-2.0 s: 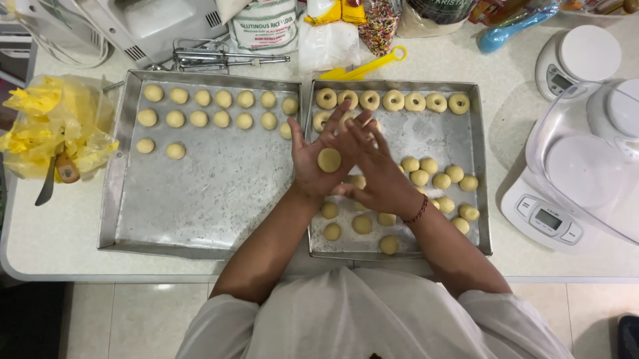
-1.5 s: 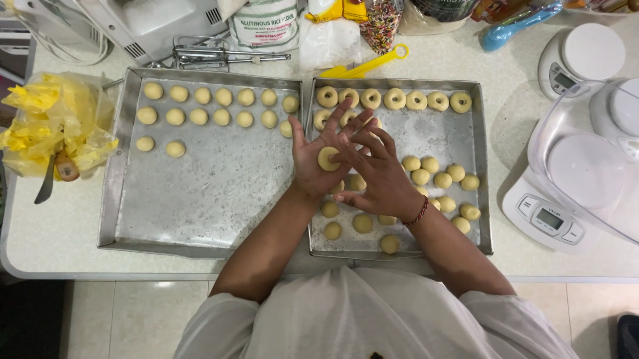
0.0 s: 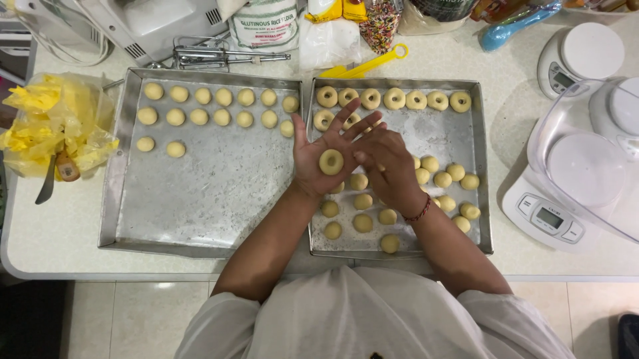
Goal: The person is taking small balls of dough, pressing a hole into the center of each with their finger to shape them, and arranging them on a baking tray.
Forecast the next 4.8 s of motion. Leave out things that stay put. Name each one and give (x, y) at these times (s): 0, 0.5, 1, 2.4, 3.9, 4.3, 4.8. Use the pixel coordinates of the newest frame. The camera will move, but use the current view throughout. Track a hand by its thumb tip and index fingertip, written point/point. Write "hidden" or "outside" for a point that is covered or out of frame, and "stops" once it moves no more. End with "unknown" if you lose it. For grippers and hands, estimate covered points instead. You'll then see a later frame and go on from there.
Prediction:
small yellow dough piece: (330, 162) (330, 162) (332, 160) (331, 156) (339, 158) (339, 157) (355, 143)
left hand: (288, 113)/(356, 98) (288, 117)/(353, 101) (288, 116)/(353, 101) (290, 116)/(351, 101) (304, 114)/(367, 109) (299, 116)/(359, 107) (327, 118)/(364, 111)
right hand: (355, 154)/(352, 146) (326, 184)/(328, 163) (329, 177)/(333, 160) (351, 150)/(358, 136) (346, 158)/(349, 153) (340, 168)/(341, 153) (364, 143)/(360, 138)

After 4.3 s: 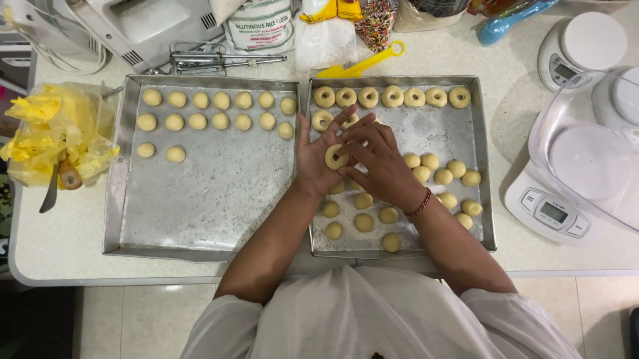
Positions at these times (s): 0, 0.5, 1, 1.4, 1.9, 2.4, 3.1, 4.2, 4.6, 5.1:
small yellow dough piece: (336, 157) (351, 142) (364, 136) (397, 117) (394, 120) stops
small yellow dough piece: hidden hidden (382, 161) (382, 161) (382, 161) (382, 161) (386, 161) (332, 193) stops
left hand: (295, 116)/(354, 106) (322, 117)/(359, 109) (365, 136)/(363, 135) (356, 130)/(355, 117) (347, 130)/(332, 111) (317, 124)/(296, 105) (285, 166)/(277, 149) (293, 144)/(352, 130) stops
right hand: (337, 168)/(337, 152) (360, 141)/(357, 137) (365, 143)/(365, 144) (396, 126)/(402, 119) (404, 132)/(404, 120) (378, 161)/(368, 147) (388, 170)/(376, 159) (341, 227)/(330, 185) (334, 232)/(340, 181) (328, 237)/(322, 188)

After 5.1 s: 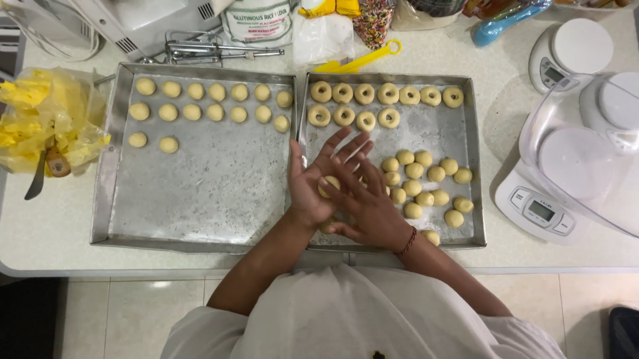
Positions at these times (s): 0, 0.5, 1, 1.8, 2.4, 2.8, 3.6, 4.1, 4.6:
small yellow dough piece: (329, 186) (330, 187) (328, 186) (331, 186) (327, 186) (328, 184) (330, 172) (333, 175) (336, 177)
left hand: (286, 140)/(347, 129) (289, 139)/(347, 128) (287, 140)/(344, 129) (288, 143)/(341, 122) (273, 142)/(330, 112) (276, 139)/(338, 109) (281, 125)/(346, 101) (286, 134)/(347, 106) (296, 142)/(350, 109)
right hand: (324, 232)/(319, 183) (326, 230)/(323, 181) (338, 226)/(335, 182) (327, 237)/(323, 185) (336, 246)/(335, 180) (322, 243)/(324, 180) (345, 223)/(347, 174) (342, 215)/(337, 179) (337, 212)/(338, 179)

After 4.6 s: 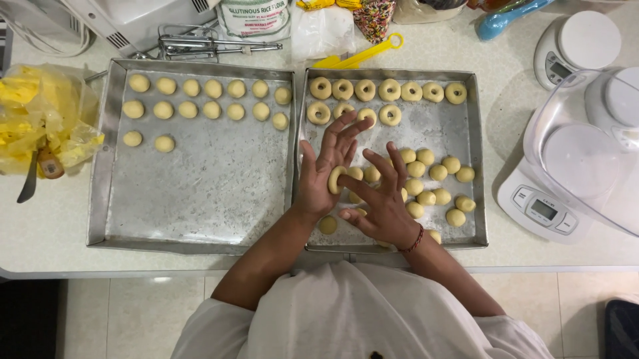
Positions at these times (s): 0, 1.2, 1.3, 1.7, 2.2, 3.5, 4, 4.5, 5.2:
small yellow dough piece: (337, 179) (354, 172) (351, 176) (337, 175) (347, 174) (349, 175) (343, 179) (347, 177) (353, 170)
left hand: (296, 144)/(352, 109) (298, 134)/(346, 103) (306, 135)/(358, 116) (302, 128)/(361, 119) (308, 133)/(352, 126) (316, 132)/(376, 132) (313, 131)/(374, 130) (335, 133)/(384, 135) (322, 129)/(375, 131)
right hand: (339, 215)/(339, 180) (361, 187)/(354, 174) (357, 186)/(350, 176) (369, 171)/(372, 167) (345, 188)/(351, 174) (343, 193)/(352, 177) (342, 195)/(359, 177) (342, 190)/(352, 177) (366, 173)/(368, 167)

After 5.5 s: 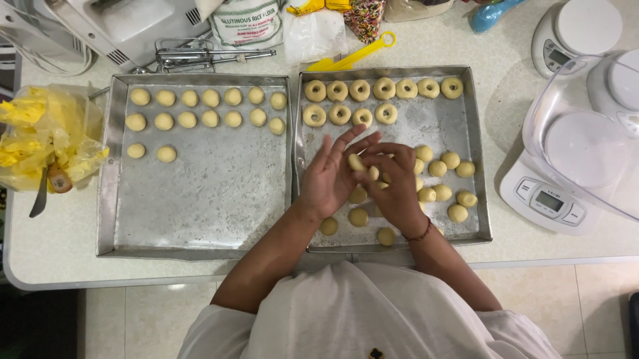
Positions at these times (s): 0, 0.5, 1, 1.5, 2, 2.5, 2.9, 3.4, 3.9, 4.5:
small yellow dough piece: (356, 164) (371, 160) (373, 159) (415, 111) (408, 107) stops
small yellow dough piece: (405, 152) (405, 152) (405, 152) (405, 152) (405, 152) (405, 152) (405, 138) (324, 177) (311, 175) (312, 180)
left hand: (327, 134)/(365, 126) (373, 163)/(368, 161) (372, 163)/(370, 154) (358, 154)/(357, 144) (355, 152)/(357, 146) (354, 152)/(356, 147) (330, 137)/(348, 135) (286, 130)/(343, 119) (270, 132)/(328, 112) (269, 136)/(331, 112)
right hand: (353, 175)/(360, 162) (371, 167)/(370, 166) (374, 169)/(379, 162) (418, 111)/(420, 103) (422, 121)/(416, 112) (404, 162)/(397, 147) (399, 147)/(397, 127) (334, 195)/(332, 154) (327, 230)/(323, 166) (319, 234)/(318, 168)

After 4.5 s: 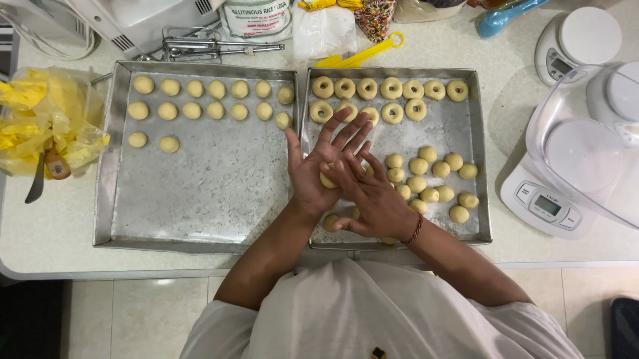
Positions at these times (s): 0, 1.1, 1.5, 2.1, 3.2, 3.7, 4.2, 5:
left hand: (282, 131)/(346, 110) (281, 130)/(349, 105) (300, 130)/(349, 111) (298, 125)/(360, 113) (283, 131)/(355, 107) (285, 135)/(351, 106) (285, 135)/(331, 104) (286, 131)/(331, 107)
right hand: (329, 232)/(331, 165) (338, 225)/(343, 156) (351, 184)/(336, 164) (351, 169)/(346, 162) (337, 228)/(338, 159) (342, 228)/(351, 167) (333, 230)/(353, 161) (344, 211)/(359, 153)

